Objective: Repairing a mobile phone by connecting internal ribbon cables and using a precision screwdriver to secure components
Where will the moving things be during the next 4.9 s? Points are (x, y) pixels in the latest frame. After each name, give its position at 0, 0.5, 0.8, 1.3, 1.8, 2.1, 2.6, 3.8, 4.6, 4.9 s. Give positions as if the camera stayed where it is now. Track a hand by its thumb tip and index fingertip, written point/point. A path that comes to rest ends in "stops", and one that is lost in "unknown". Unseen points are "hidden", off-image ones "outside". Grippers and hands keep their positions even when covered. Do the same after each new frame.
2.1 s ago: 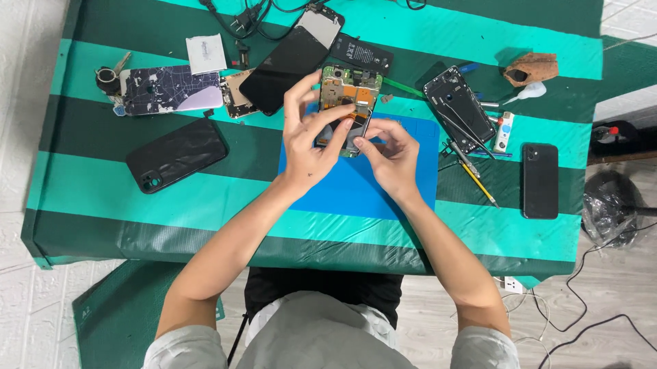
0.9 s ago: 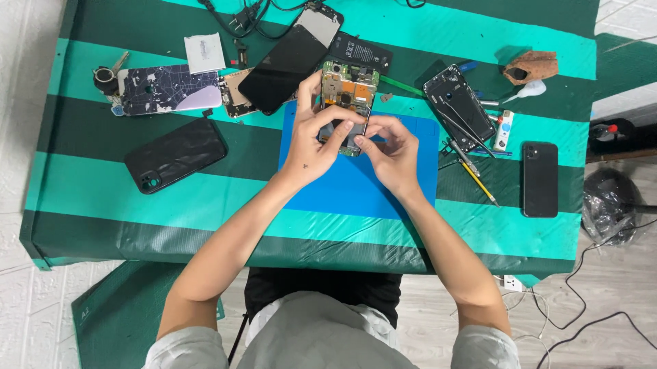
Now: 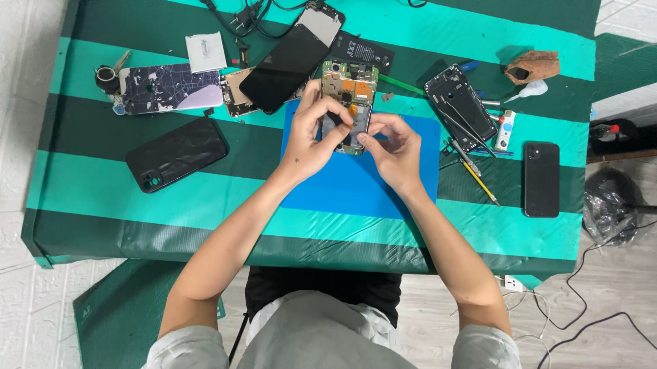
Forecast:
opened phone with exposed circuit board: (346, 106) (340, 111) (337, 114) (357, 122) (357, 127) (356, 129) (356, 130) (351, 133) stops
left hand: (347, 123)/(349, 124) (346, 111)/(341, 106) (347, 115)/(301, 67) (361, 128)/(342, 83) (361, 134)/(345, 96) (360, 137)/(345, 102) (361, 138)/(346, 102) (355, 137)/(339, 109) (357, 140)/(345, 109) (362, 140)/(349, 108)
right hand: (358, 133)/(365, 117) (355, 137)/(362, 122) (352, 143)/(360, 126) (369, 129)/(376, 111) (366, 129)/(372, 125) (362, 132)/(370, 131) (366, 130)/(372, 131) (365, 135)/(365, 132) (363, 139)/(367, 137) (368, 137)/(375, 141)

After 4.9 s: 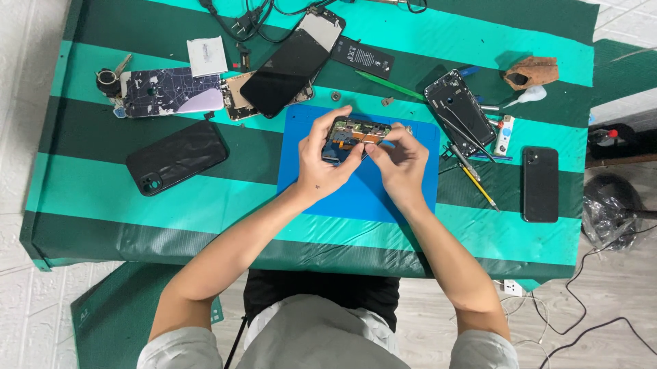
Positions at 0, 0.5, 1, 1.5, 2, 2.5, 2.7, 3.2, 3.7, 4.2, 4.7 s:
opened phone with exposed circuit board: (354, 139) (357, 137) (364, 135) (382, 124) (373, 112) (297, 69) (302, 69) (300, 70) (300, 72) (305, 71) (306, 72)
left hand: (362, 144)/(349, 112) (357, 145)/(347, 104) (357, 157)/(349, 101) (350, 130)/(368, 114) (344, 109)/(385, 123) (274, 87)/(310, 63) (277, 89)/(314, 65) (277, 88)/(313, 67) (279, 90)/(315, 69) (284, 91)/(316, 69) (284, 91)/(320, 72)
right hand: (368, 142)/(375, 145) (367, 138)/(371, 137) (371, 137)/(377, 133) (392, 125)/(395, 112) (402, 112)/(399, 101) (398, 114)/(392, 114) (374, 125)/(366, 123) (347, 146)/(344, 127) (345, 147)/(349, 124) (348, 141)/(352, 126) (347, 133)/(351, 125)

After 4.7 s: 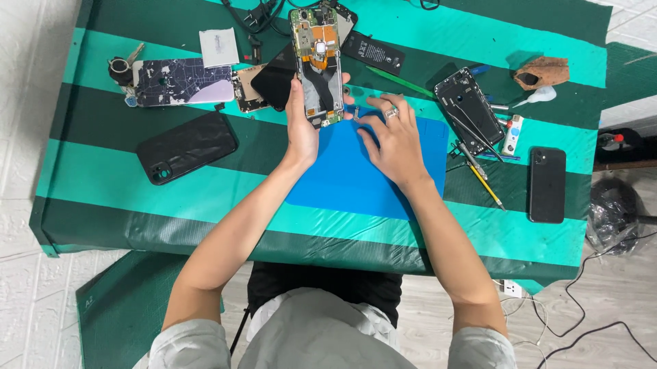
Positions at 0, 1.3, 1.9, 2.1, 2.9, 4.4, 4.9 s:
opened phone with exposed circuit board: (318, 66) (334, 68) (340, 75) (343, 76) (378, 103) (373, 103) (371, 109)
small metal bracket: (356, 114) (370, 122) (388, 111) (389, 111) (418, 110) stops
left hand: (297, 84)/(332, 67) (305, 84)/(346, 71) (309, 86)/(349, 71) (312, 89)/(350, 74) (343, 99)/(391, 111) (346, 101)/(386, 107) (346, 104)/(385, 107)
right hand: (356, 128)/(361, 121) (375, 118)/(376, 119) (389, 107)/(384, 106) (393, 112)/(392, 99) (422, 111)/(427, 102) (429, 107)/(423, 93) (421, 114)/(428, 108)

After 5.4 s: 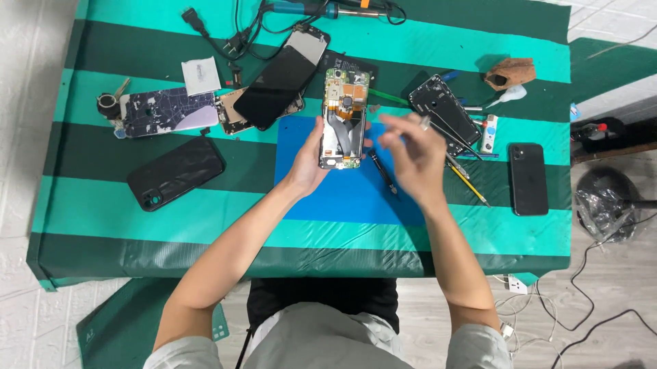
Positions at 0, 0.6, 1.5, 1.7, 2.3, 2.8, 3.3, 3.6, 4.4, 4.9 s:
opened phone with exposed circuit board: (344, 119) (348, 121) (349, 132) (351, 135) (354, 140) (353, 143) (351, 143) (351, 143) (348, 141) (353, 143)
small metal bracket: hidden hidden (389, 127) (384, 130) (371, 141) (368, 145) (366, 144) (365, 144) (360, 145) (370, 141)
left hand: (319, 113)/(358, 113) (324, 119)/(360, 113) (359, 143)/(351, 104) (359, 144)/(352, 111) (370, 150)/(353, 118) (367, 149)/(360, 132) (365, 145)/(358, 130) (364, 146)/(357, 130) (359, 143)/(354, 121) (363, 148)/(354, 124)
right hand: (381, 133)/(382, 119) (373, 363)/(358, 351) (393, 123)/(396, 121) (388, 132)/(393, 128) (376, 146)/(385, 129) (369, 150)/(386, 124) (366, 148)/(385, 127) (367, 148)/(385, 127) (376, 142)/(390, 121) (374, 144)/(386, 128)

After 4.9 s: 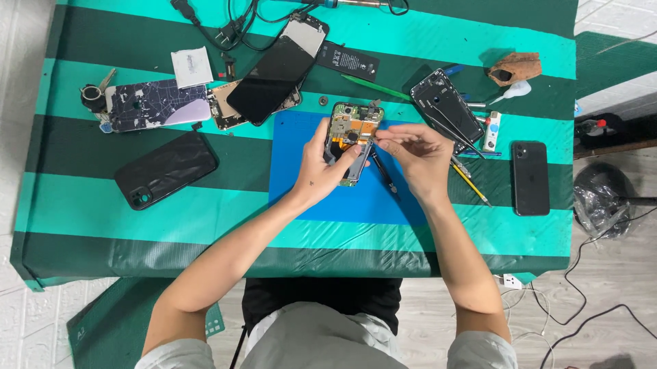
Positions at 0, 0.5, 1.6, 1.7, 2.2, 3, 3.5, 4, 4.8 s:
left hand: (362, 148)/(354, 122) (365, 146)/(357, 126) (362, 143)/(358, 127) (364, 143)/(359, 128) (359, 144)/(353, 131) (357, 143)/(349, 131) (361, 144)/(348, 123) (361, 144)/(339, 119) (359, 142)/(345, 120)
right hand: (374, 143)/(387, 127) (374, 148)/(392, 132) (375, 144)/(388, 130) (373, 144)/(387, 127) (372, 147)/(398, 127) (367, 143)/(396, 126) (366, 142)/(400, 126) (363, 141)/(401, 126) (367, 143)/(391, 121)

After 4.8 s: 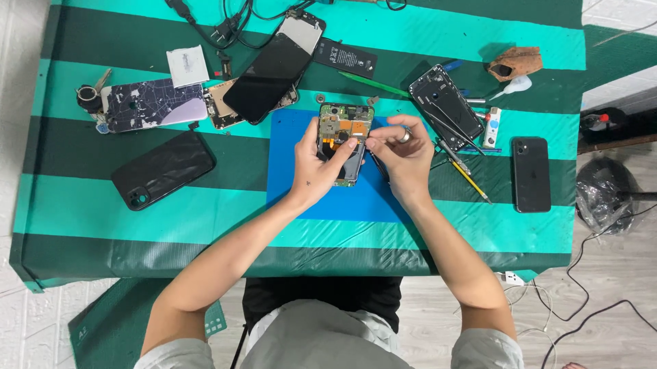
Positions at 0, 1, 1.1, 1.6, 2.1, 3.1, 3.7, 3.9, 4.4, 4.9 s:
opened phone with exposed circuit board: (343, 142) (330, 137) (312, 126) (287, 110) (292, 111) (309, 119) (303, 117) (302, 117) (305, 119) (338, 146)
black precision screwdriver: (380, 168) (380, 168) (380, 168) (381, 140) (364, 136) (425, 103) (392, 113) (391, 113) (394, 111) (411, 112)
left hand: (356, 141)/(342, 118) (344, 129)/(332, 111) (328, 116)/(312, 99) (296, 92)/(279, 76) (303, 95)/(281, 75) (322, 111)/(307, 95) (317, 108)/(301, 90) (317, 108)/(299, 90) (318, 109)/(303, 94) (352, 135)/(341, 122)
right hand: (365, 141)/(389, 119) (385, 132)/(393, 123) (380, 144)/(387, 132) (369, 150)/(374, 130) (358, 152)/(369, 115) (408, 107)/(458, 80) (375, 123)/(413, 88) (376, 122)/(412, 89) (379, 119)/(416, 88) (396, 119)/(442, 85)

